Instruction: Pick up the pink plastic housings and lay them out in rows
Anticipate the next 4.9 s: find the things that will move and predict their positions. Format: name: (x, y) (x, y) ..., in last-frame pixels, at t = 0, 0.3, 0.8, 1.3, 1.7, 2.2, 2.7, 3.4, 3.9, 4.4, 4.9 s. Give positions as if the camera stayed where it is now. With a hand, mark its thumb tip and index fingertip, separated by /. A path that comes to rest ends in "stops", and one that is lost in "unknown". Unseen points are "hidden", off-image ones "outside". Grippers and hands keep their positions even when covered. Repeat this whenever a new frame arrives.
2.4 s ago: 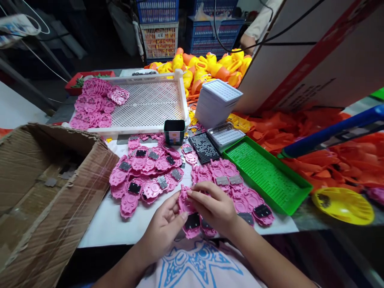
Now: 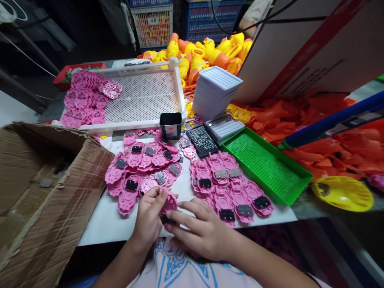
pink housing with black panel: (169, 210) (175, 211) (188, 211) stops
pink housing with dark gray panel: (153, 183) (153, 183) (153, 183) (155, 182) (144, 189) (133, 192) (159, 211) (161, 219) (158, 223) (132, 219) (129, 218)
left hand: (168, 190)/(168, 193) (180, 198)/(177, 191) (153, 193)/(147, 180) (153, 191)/(145, 180) (147, 199)/(134, 185) (130, 209)/(122, 187) (147, 189)/(175, 209) (150, 195)/(180, 212) (146, 204)/(174, 220) (119, 201)/(145, 197) (115, 202)/(143, 195)
right hand: (175, 234)/(172, 229) (181, 230)/(177, 222) (189, 234)/(187, 216) (194, 172)/(193, 170) (196, 120)/(196, 124) (195, 122)/(195, 124) (157, 189)/(162, 187) (158, 191)/(158, 192) (149, 202)/(153, 207) (149, 136)/(151, 140) (150, 142)/(151, 139)

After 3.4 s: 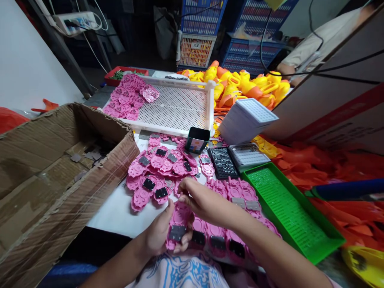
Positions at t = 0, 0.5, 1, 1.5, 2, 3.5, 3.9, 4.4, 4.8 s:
pink housing with dark gray panel: (178, 225) (174, 227) (154, 214) (148, 212) (147, 215) (221, 249) (211, 246) (206, 238) (185, 235)
left hand: (172, 197)/(197, 225) (167, 205)/(188, 230) (146, 193)/(168, 198) (141, 193)/(165, 195) (141, 195)/(163, 197) (212, 221)/(219, 221) (206, 219)/(218, 231) (205, 222)/(208, 227) (190, 214)/(185, 217)
right hand: (181, 196)/(180, 197) (174, 203)/(176, 210) (178, 142)/(177, 146) (173, 148)/(175, 145) (168, 146)/(170, 142) (220, 225)/(219, 220) (214, 234)/(218, 230) (209, 239)/(209, 228) (232, 236)/(231, 227)

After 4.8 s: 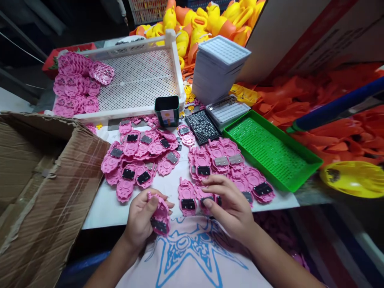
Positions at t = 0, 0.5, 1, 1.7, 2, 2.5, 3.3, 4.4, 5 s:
pink housing with dark gray panel: (160, 215) (171, 210) (200, 209) (237, 191) stops
pink housing with gray panel: (168, 162) (168, 162) (168, 162) (168, 162) (169, 161) (166, 171) (148, 176) (169, 207) (156, 215)
left hand: (160, 195)/(162, 197) (176, 189)/(173, 178) (199, 190)/(195, 177) (166, 176)/(163, 167) (168, 171)/(166, 162) (165, 180)/(155, 164) (121, 190)/(130, 164) (152, 181)/(181, 197) (132, 197)/(164, 201)
right hand: (206, 200)/(202, 193) (198, 224)/(196, 221) (205, 232)/(203, 218) (242, 209)/(239, 194) (231, 152)/(225, 151) (191, 107)/(195, 106) (191, 107)/(194, 106) (168, 180)/(166, 187) (152, 191)/(150, 199)

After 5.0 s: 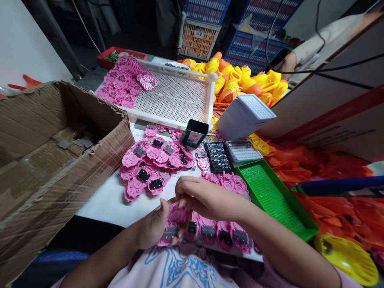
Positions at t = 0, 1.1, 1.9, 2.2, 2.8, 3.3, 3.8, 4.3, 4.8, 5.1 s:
pink housing with black panel: (192, 225) (192, 225) (192, 225) (192, 225) (192, 225) (192, 225) (192, 221) (191, 216) stops
pink housing with gray panel: (174, 224) (144, 191) (189, 227) (188, 229) (194, 223) (193, 213) (203, 223) (222, 221) (223, 223) (210, 231)
left hand: (162, 198)/(184, 213) (136, 170)/(154, 171) (184, 197)/(195, 197) (190, 205)/(201, 211) (198, 209)/(201, 215) (202, 200)/(198, 202) (206, 202)/(202, 191) (198, 207)/(197, 200) (193, 207)/(195, 201) (191, 205)/(192, 200)
right hand: (181, 198)/(179, 206) (158, 134)/(160, 134) (195, 208)/(188, 202) (197, 217)/(193, 211) (204, 221)/(203, 213) (191, 245)/(192, 235) (207, 250)/(204, 235) (223, 235)/(220, 222) (224, 240)/(220, 226) (216, 258)/(210, 242)

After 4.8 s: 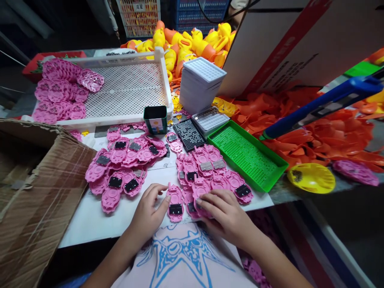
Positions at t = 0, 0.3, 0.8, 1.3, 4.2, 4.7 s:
pink housing with gray panel: (202, 198) (193, 209) (193, 206) stops
pink housing with black panel: (119, 150) (119, 150) (119, 150) hidden (110, 163) (120, 158)
left hand: (168, 196)/(169, 190) (167, 195)/(168, 189) (166, 195)/(168, 191) (129, 146)/(129, 142) (110, 156)/(112, 150) (117, 153)/(118, 145)
right hand: (204, 213)/(197, 203) (198, 233)/(191, 221) (194, 225)/(189, 211) (196, 151)/(192, 152) (173, 117)/(176, 114) (155, 142)/(161, 145)

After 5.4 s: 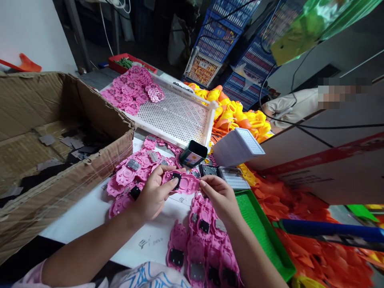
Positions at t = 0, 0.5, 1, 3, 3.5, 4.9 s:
pink housing with black panel: (182, 182) (180, 185) (190, 197) (188, 209) (183, 208) outside
left hand: (181, 178)/(176, 170) (180, 184)/(179, 174) (192, 203)/(194, 193) (192, 227)/(196, 222) (194, 217)/(192, 201) outside
right hand: (199, 181)/(198, 183) (195, 181)/(193, 187) (201, 187)/(203, 192) (167, 158)/(171, 154) (196, 172)/(199, 165) outside

